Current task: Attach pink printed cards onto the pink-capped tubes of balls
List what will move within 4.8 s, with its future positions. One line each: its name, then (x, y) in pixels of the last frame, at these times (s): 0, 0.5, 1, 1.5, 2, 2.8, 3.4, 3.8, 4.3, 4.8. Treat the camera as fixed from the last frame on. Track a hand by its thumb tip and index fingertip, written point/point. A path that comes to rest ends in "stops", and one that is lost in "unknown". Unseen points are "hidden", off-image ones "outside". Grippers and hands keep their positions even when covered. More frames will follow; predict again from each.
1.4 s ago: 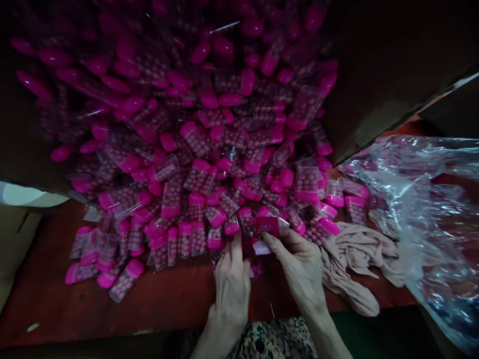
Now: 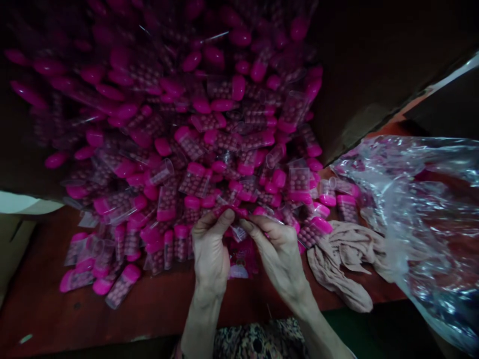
pink printed card: (235, 223) (232, 210) (225, 211) (227, 209) (228, 208) (230, 206) (234, 202) (220, 197) (209, 199) (217, 200)
pink-capped tube of balls: (299, 182) (299, 182) (321, 189) (266, 220) (271, 220) (268, 219) (268, 218) (251, 214) (236, 219) (239, 221)
left hand: (233, 210)/(225, 211) (232, 207)/(226, 206) (222, 203)/(216, 205) (220, 202)/(216, 201) (222, 203)/(220, 205) (239, 211)/(234, 207) (252, 213)/(242, 206) (236, 209)/(232, 207) (216, 206)/(211, 211) (231, 212)/(228, 213)
right hand: (243, 223)/(237, 231) (259, 214)/(248, 216) (303, 183)/(310, 174) (275, 217)/(283, 202) (275, 219)/(292, 205) (268, 220)/(289, 213) (266, 218)/(288, 221) (247, 218)/(270, 224) (243, 228)/(249, 221) (239, 235)/(244, 225)

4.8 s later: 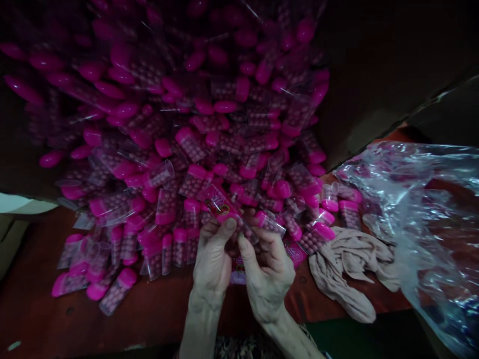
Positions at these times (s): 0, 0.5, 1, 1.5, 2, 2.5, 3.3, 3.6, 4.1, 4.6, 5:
pink printed card: (219, 204) (224, 206) (236, 217) (236, 222) hidden hidden hidden hidden hidden hidden hidden
pink-capped tube of balls: (242, 227) (238, 228) (244, 236) (241, 237) hidden hidden hidden hidden hidden hidden hidden
pink printed card: hidden hidden hidden hidden (243, 266) (243, 266) (243, 266) (237, 258) (240, 260) (243, 264) (238, 267)
left hand: (234, 218)/(230, 218) (232, 219)/(230, 222) (251, 231)/(252, 237) (252, 240)/(258, 243) unknown
right hand: (241, 241)/(246, 231) (243, 239)/(252, 219) (244, 242)/(259, 229) (242, 248)/(259, 236) (301, 263)/(307, 249) (343, 288)/(336, 276) (332, 290)/(330, 273) (247, 264)/(243, 267) (255, 269)/(241, 264) (248, 268)/(253, 272) (248, 265)/(246, 280)

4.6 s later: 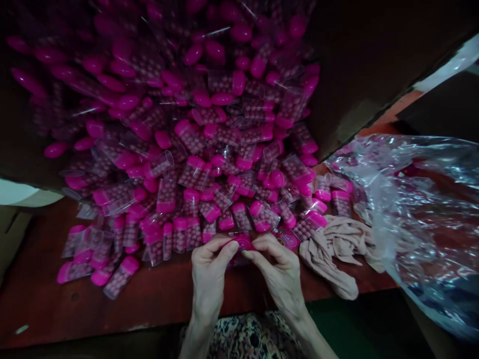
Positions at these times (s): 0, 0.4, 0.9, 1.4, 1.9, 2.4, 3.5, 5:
pink printed card: (240, 247) (235, 250) (230, 248) (231, 238) (223, 238) (217, 236) (218, 238) (219, 241)
pink-capped tube of balls: (298, 172) (298, 172) (298, 172) (298, 172) (300, 172) (292, 191) (243, 263) (243, 263)
left hand: (236, 242)/(238, 241) (233, 240)/(229, 239) (221, 234)/(216, 235) (232, 235)/(227, 229) (218, 227)/(212, 226) (210, 226)/(206, 231) stops
right hand: (245, 250)/(249, 253) (244, 248)/(243, 262) (238, 246)/(237, 254) (247, 236)/(244, 246) (307, 180)/(307, 164) (287, 209)/(290, 200) (244, 249)/(246, 241) (250, 263)/(249, 250)

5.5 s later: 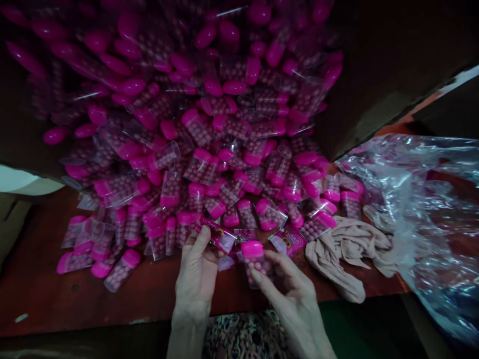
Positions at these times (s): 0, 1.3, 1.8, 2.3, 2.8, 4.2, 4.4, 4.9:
pink printed card: (219, 237) (226, 234) (226, 237) (226, 234) (226, 231) (234, 233) (234, 234) (234, 229)
pink-capped tube of balls: (255, 263) (255, 258) (252, 261) (253, 260) (256, 256) (268, 256) (265, 256) (262, 255)
left hand: (209, 225)/(204, 230) (222, 226)/(217, 229) (218, 224)/(212, 231) (218, 224)/(216, 229) (219, 225)/(216, 227) (235, 233)/(230, 233) (235, 233)/(229, 234) (234, 230)/(229, 229)
right hand: (255, 269)/(257, 254) (255, 266)/(260, 251) (252, 270)/(258, 253) (252, 266)/(258, 251) (254, 261)/(261, 248) (267, 263)/(275, 248) (263, 263)/(269, 248) (263, 262)/(268, 247)

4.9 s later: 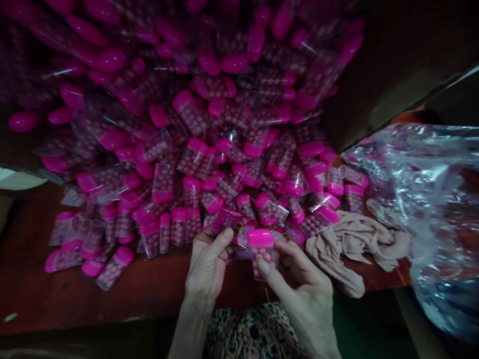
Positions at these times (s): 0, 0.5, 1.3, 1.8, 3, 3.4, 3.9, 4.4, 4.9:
pink printed card: (233, 226) (227, 223) (227, 232) (228, 225) (240, 223) (241, 215) (227, 202) (234, 208) (206, 198)
pink-capped tube of balls: (262, 253) (255, 259) (255, 258) (247, 264) (251, 252) (253, 247) (236, 238) (237, 243) (218, 236)
left hand: (233, 228)/(227, 227) (227, 225)/(218, 228) (224, 223)/(217, 225) (231, 222)/(225, 221) (245, 232)/(229, 215) (246, 230)/(237, 216) (231, 214)/(234, 215) (232, 226)/(239, 233) (213, 216)/(219, 222)
right hand: (263, 261)/(268, 244) (256, 265)/(261, 248) (255, 264)/(259, 248) (249, 268)/(250, 251) (250, 257)/(252, 240) (252, 252)/(254, 236) (233, 244)/(239, 228) (247, 216)/(242, 232) (236, 242)/(239, 221)

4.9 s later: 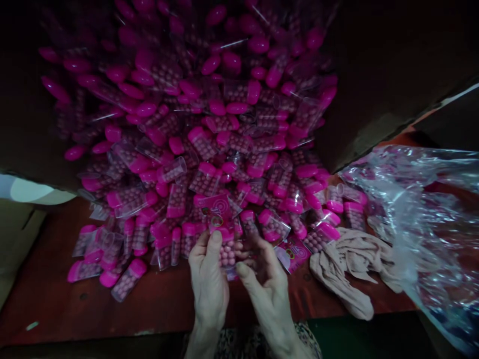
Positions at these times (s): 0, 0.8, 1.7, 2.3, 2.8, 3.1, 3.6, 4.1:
pink printed card: (215, 214) (227, 219) (225, 226) (225, 229) (232, 227) (229, 224) (235, 229) (239, 234)
pink-capped tube of balls: (225, 249) (237, 252) (233, 251) (233, 255) (237, 251) (238, 246) (240, 246) (242, 247)
left hand: (221, 231)/(226, 236) (229, 236)/(236, 240) (233, 239)/(233, 242) (236, 242)/(234, 251) (235, 239)/(239, 247) (234, 235)/(238, 243) (241, 242)/(247, 247) (246, 250)/(250, 257)
right hand: (241, 255)/(244, 236) (237, 257)/(234, 257) (232, 260)/(232, 265) (231, 264)/(230, 270) (236, 255)/(236, 261) (234, 257)/(237, 253) (235, 257)/(244, 255) (237, 258)/(248, 261)

